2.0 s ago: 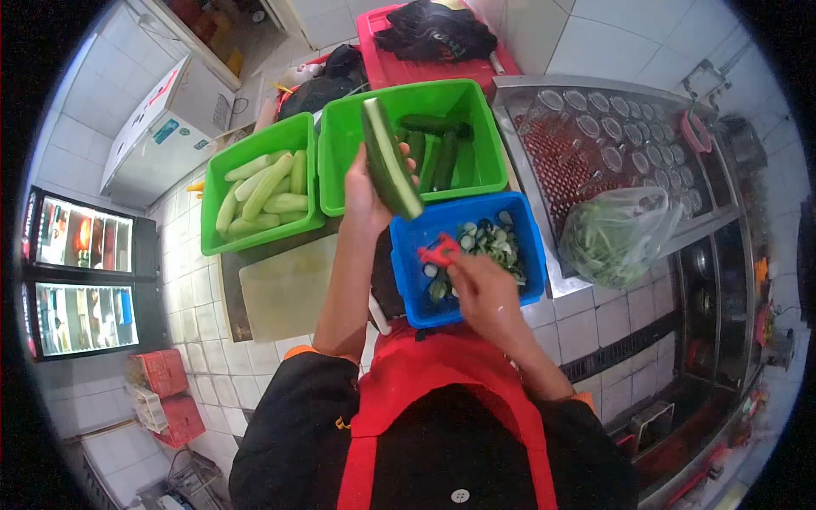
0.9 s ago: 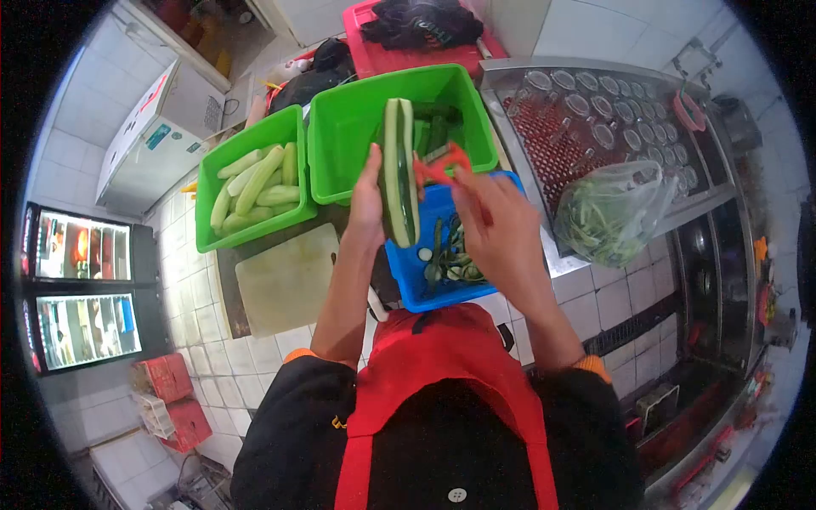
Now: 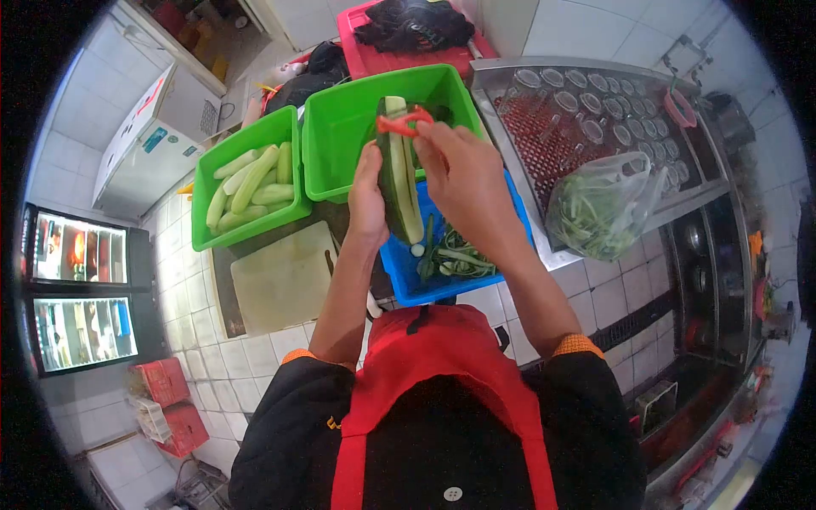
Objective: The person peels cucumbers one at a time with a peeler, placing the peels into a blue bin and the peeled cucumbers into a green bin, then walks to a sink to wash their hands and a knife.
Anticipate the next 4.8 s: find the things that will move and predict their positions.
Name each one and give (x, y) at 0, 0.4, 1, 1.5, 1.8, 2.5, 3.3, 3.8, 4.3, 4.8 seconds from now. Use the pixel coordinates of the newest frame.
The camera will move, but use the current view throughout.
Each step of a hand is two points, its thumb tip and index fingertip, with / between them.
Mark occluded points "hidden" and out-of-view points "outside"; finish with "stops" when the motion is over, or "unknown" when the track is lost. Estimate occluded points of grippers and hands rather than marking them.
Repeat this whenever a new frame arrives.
red peeler: (408, 124) (424, 227) (391, 195) (408, 142) (382, 206) (389, 214) (405, 153) (416, 180) (396, 230) (412, 150)
cucumber: (400, 171) (366, 174) (366, 186) (385, 187) (353, 183) (356, 179) (391, 197) (374, 184) (349, 184) (386, 195)
left hand: (365, 145)/(390, 137) (336, 144)/(370, 151) (330, 147)/(368, 143) (350, 145)/(389, 148) (319, 149)/(353, 143) (323, 148)/(351, 142) (353, 141)/(392, 147) (335, 137)/(374, 131) (308, 145)/(340, 135) (348, 137)/(388, 145)
right hand: (428, 149)/(427, 138) (443, 241)/(442, 232) (414, 207)/(411, 197) (426, 169)/(426, 150) (403, 223)/(401, 210) (414, 226)/(413, 216) (422, 174)/(423, 160) (434, 202)/(432, 187) (415, 239)/(413, 230) (435, 170)/(436, 155)

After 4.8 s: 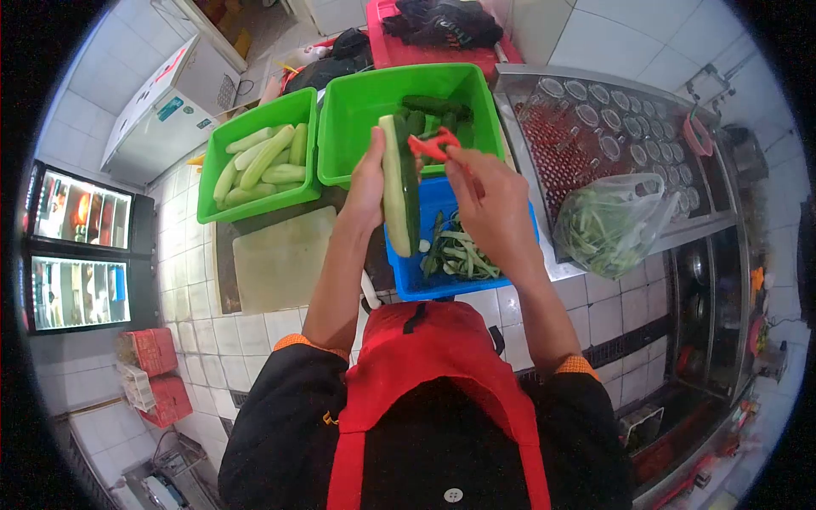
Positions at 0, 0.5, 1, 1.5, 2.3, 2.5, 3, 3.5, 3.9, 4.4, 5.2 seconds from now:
red peeler: (433, 144) (424, 131) (421, 251) (422, 146) (425, 198) (437, 265) (458, 148) (440, 264) (437, 222) (491, 239) (510, 272)
cucumber: (400, 186) (398, 193) (362, 165) (400, 193) (395, 181) (381, 173) (429, 203) (378, 174) (413, 187) (267, 161) (258, 155)
left hand: (369, 124)/(408, 136) (381, 125)/(415, 135) (324, 128)/(356, 129) (372, 128)/(402, 135) (361, 128)/(393, 128) (332, 140)/(364, 134) (414, 135)/(446, 157) (338, 135)/(367, 138) (393, 131)/(418, 139) (235, 149)/(245, 144) (414, 119)/(389, 114)
right hand: (453, 167)/(456, 152) (444, 150)/(444, 137) (438, 261)/(437, 249) (440, 169)/(441, 159) (442, 219)/(441, 202) (451, 276)/(450, 261) (472, 173)/(475, 157) (454, 273)/(452, 262) (455, 227)/(454, 216) (502, 229)/(500, 240) (521, 265)/(516, 276)

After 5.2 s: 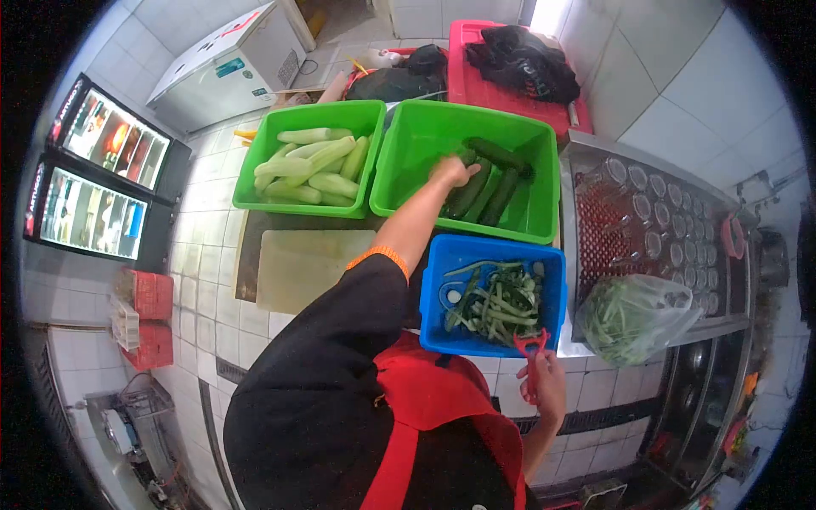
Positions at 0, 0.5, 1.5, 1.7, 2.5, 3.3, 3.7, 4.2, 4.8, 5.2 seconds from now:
red peeler: (530, 349) (546, 337) (537, 213) (482, 282) (533, 218) (524, 266) (517, 236) (523, 244) (471, 308) (529, 234)
cucumber: (456, 173) (468, 167) (559, 274) (507, 227) (536, 306) (531, 299) (518, 298) (516, 296) (488, 267) (520, 312)
left hand: (478, 166)/(453, 151) (458, 142)/(455, 150) (486, 180)/(512, 187) (440, 158)/(477, 170) (485, 210)/(511, 216) (471, 199)/(504, 207) (467, 198)/(481, 194) (469, 209)/(494, 215) (427, 179)/(463, 185) (475, 209)/(496, 231)
right hand: (543, 347)/(534, 354) (558, 341)/(549, 338) (542, 244)/(547, 232) (493, 297)/(496, 289) (544, 237)/(552, 240) (532, 290)/(538, 290) (522, 262)/(528, 264) (530, 269)/(537, 270) (483, 325)/(486, 324) (538, 253)/(545, 252)

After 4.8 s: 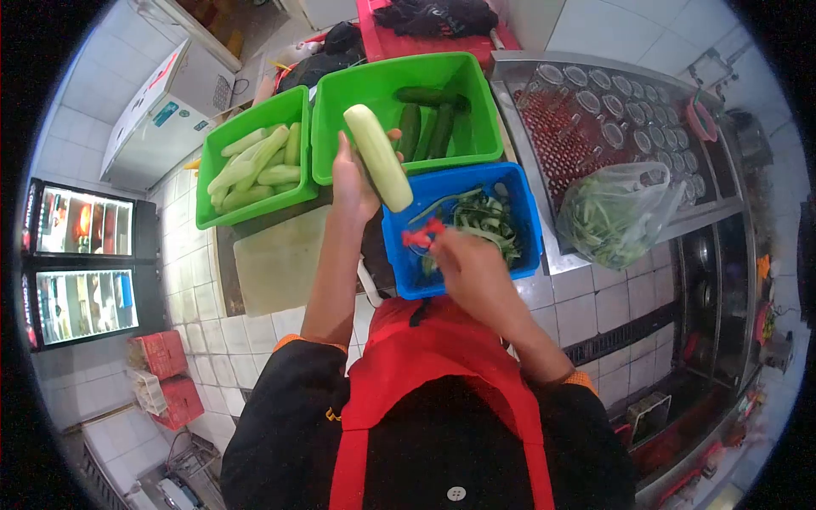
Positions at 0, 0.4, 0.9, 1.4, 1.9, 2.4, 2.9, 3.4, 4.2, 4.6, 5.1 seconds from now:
red peeler: (423, 235) (444, 135) (427, 208) (415, 193) (452, 144) (411, 231) (440, 131) (413, 203) (406, 222) (448, 174) (437, 153)
cucumber: (379, 158) (415, 189) (382, 164) (385, 159) (412, 171) (376, 157) (413, 182) (387, 163) (372, 161) (402, 176) (426, 197)
left hand: (344, 128)/(382, 123) (394, 137)/(426, 153) (349, 129)/(384, 132) (354, 123)/(387, 126) (390, 126)/(425, 142) (344, 129)/(378, 130) (396, 137)/(417, 145) (360, 123)/(383, 124) (339, 131)/(361, 129) (380, 126)/(417, 138) (398, 141)/(428, 144)
right hand: (441, 248)/(445, 247) (461, 150)/(470, 147) (440, 227)/(449, 227) (433, 207)/(441, 209) (467, 159)/(478, 162) (433, 230)/(441, 229) (455, 149)/(463, 145) (429, 218)/(436, 214) (422, 231)/(428, 224) (465, 190)/(476, 191) (451, 171)/(460, 171)

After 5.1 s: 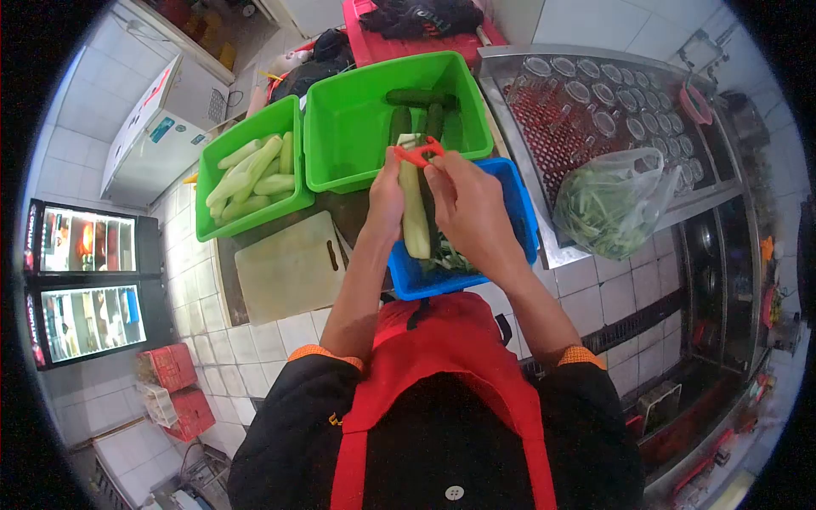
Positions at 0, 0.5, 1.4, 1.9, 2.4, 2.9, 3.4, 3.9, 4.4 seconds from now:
red peeler: (420, 153) (440, 203) (431, 131) (416, 135) (441, 215) (501, 233) (511, 252) (453, 98) (421, 163)
cucumber: (414, 198) (390, 170) (407, 185) (394, 173) (344, 153) (249, 171) (276, 174) stops
cucumber: (400, 122) (400, 122) (400, 122) (400, 122) (400, 122) (400, 122) (384, 97) (412, 143) (399, 157)
left hand: (384, 144)/(415, 145) (355, 128)/(392, 128) (381, 122)/(418, 136) (372, 111)/(400, 120) (294, 126)/(331, 120) (277, 131)/(256, 143) (400, 106)/(392, 110) (382, 120)/(424, 129) (370, 131)/(403, 129)
right hand: (435, 169)/(444, 169) (452, 224)/(457, 223) (444, 151)/(452, 146) (430, 157)/(436, 150) (455, 220)/(463, 221) (512, 240)/(512, 247) (521, 260)/(519, 265) (473, 129)/(479, 116) (441, 187)/(449, 185)

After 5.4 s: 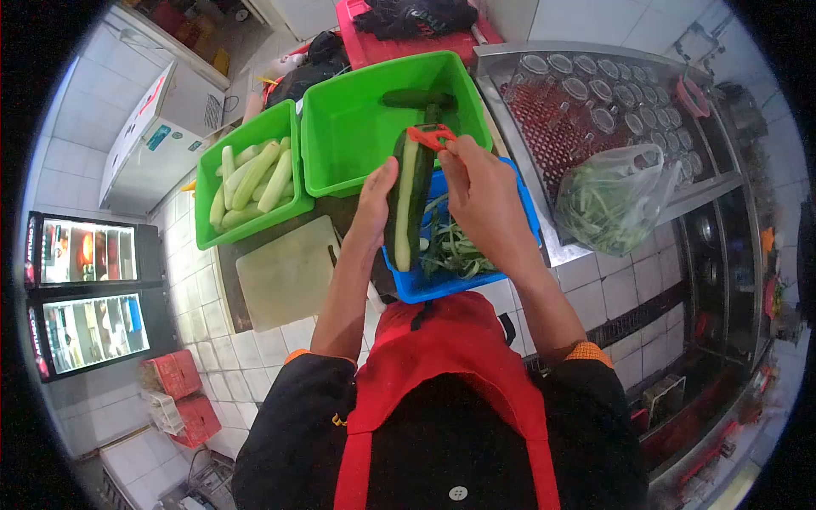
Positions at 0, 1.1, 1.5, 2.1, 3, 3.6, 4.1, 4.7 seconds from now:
red peeler: (432, 138) (404, 118) (411, 255) (416, 240) (411, 219) (401, 125) (429, 208) (392, 160)
cucumber: (409, 199) (384, 188) (330, 165) (369, 158) (364, 189) (380, 217) (336, 188) (320, 229)
left hand: (389, 152)/(416, 156) (365, 141)/(395, 138) (314, 137)/(355, 135) (349, 134)/(375, 128) (333, 135)/(372, 129) (349, 134)/(389, 134) (318, 136)/(367, 130) (354, 150)/(381, 139)
right hand: (448, 154)/(455, 152) (424, 134)/(432, 131) (429, 240)/(431, 234) (439, 230)/(446, 228) (431, 223)/(437, 222) (420, 144)/(431, 147) (445, 221)/(448, 214) (406, 168)/(408, 166)

